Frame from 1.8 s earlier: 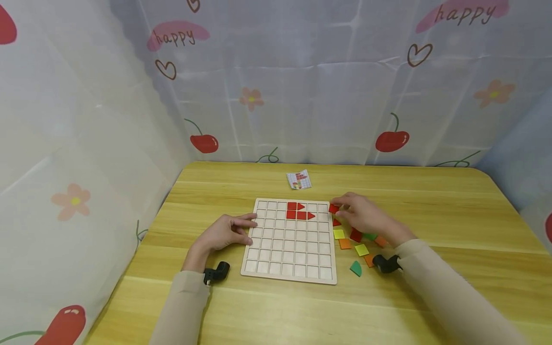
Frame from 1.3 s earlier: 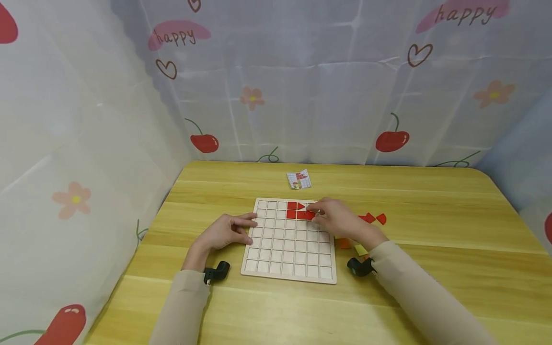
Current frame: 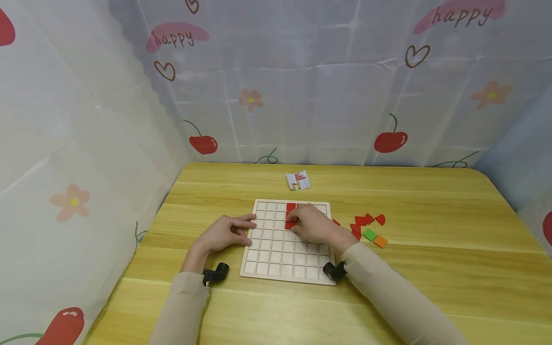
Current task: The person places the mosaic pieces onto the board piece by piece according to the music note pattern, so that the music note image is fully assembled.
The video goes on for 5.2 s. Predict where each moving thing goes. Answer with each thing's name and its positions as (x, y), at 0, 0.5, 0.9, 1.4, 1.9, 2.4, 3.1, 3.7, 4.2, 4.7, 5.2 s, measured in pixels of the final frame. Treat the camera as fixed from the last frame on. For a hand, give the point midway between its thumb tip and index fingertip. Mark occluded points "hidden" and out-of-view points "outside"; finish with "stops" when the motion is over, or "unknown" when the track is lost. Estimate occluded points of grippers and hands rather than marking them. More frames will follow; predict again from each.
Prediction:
red square tile: (360, 220) (360, 220) (360, 220) (360, 220) hidden hidden (360, 220) (358, 217) (345, 217) (332, 218) (317, 220)
right hand: (292, 226) (292, 227) (295, 225) (307, 221) (329, 217) (352, 215) (361, 219) (358, 216) (346, 217) (333, 217) (318, 219)

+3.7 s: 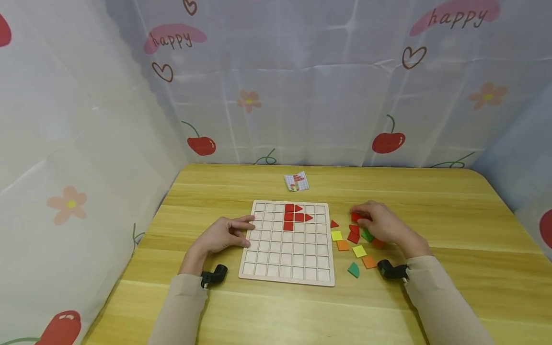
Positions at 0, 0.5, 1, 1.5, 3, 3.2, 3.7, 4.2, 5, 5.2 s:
red square tile: (356, 218) (343, 217) (330, 218) (315, 221) (299, 227) stops
right hand: (357, 216) (344, 217) (331, 218) (316, 220) (303, 227) (309, 222) (329, 222) (348, 228) (354, 236) (352, 234)

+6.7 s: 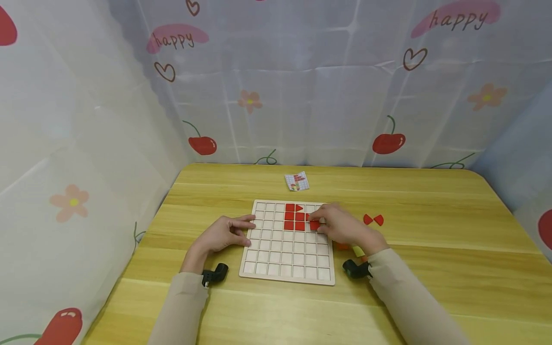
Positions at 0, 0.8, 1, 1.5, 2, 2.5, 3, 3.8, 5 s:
red triangle tile: (334, 224) (334, 224) (334, 224) (334, 224) (334, 223) (333, 225) (334, 224) (335, 220) (323, 221)
right hand: (316, 225) (314, 229) (316, 225) (334, 221) (336, 222) (336, 223) (339, 224) (337, 222) (323, 225)

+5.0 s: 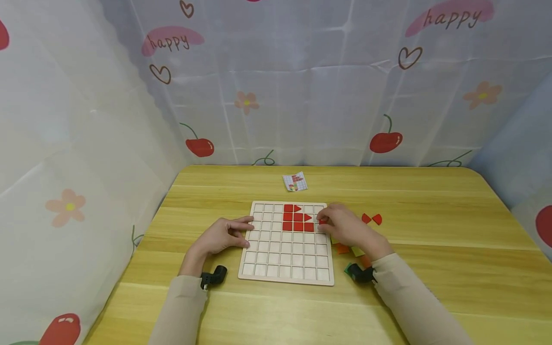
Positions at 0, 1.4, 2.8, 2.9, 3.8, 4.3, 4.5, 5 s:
orange square tile: (342, 249) (342, 249) (342, 250) (342, 251) (328, 240) (310, 233) (302, 233) (289, 235)
right hand: (321, 225) (320, 225) (345, 253) (345, 254) (328, 242) (311, 235) (303, 234) (291, 236)

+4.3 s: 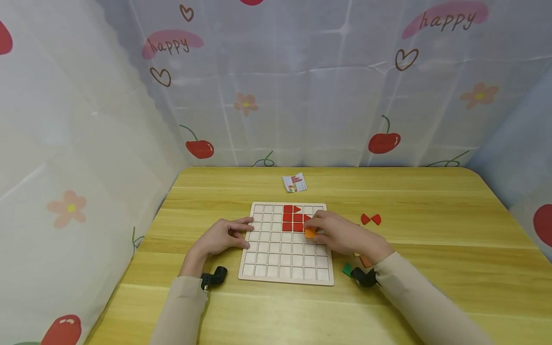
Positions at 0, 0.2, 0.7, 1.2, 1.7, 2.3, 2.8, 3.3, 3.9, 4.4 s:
orange square tile: (310, 233) (301, 233) (288, 235) stops
right hand: (310, 235) (302, 234) (290, 236) (289, 239) (293, 236) (316, 239) (340, 236) (359, 235) (367, 238) (366, 233)

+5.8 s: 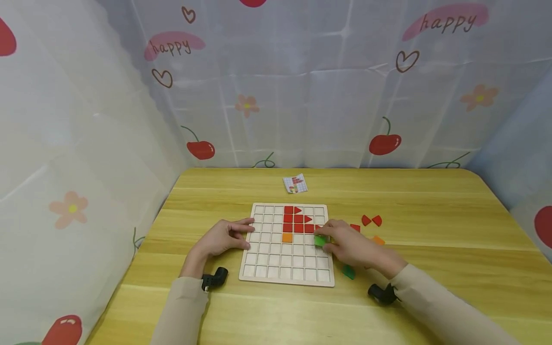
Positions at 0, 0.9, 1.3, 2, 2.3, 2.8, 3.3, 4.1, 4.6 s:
green square tile: (320, 241) (291, 249) (287, 249) stops
right hand: (321, 241) (294, 250) (291, 251) (302, 250) (310, 251) (326, 249) (345, 248) (371, 263) (368, 260)

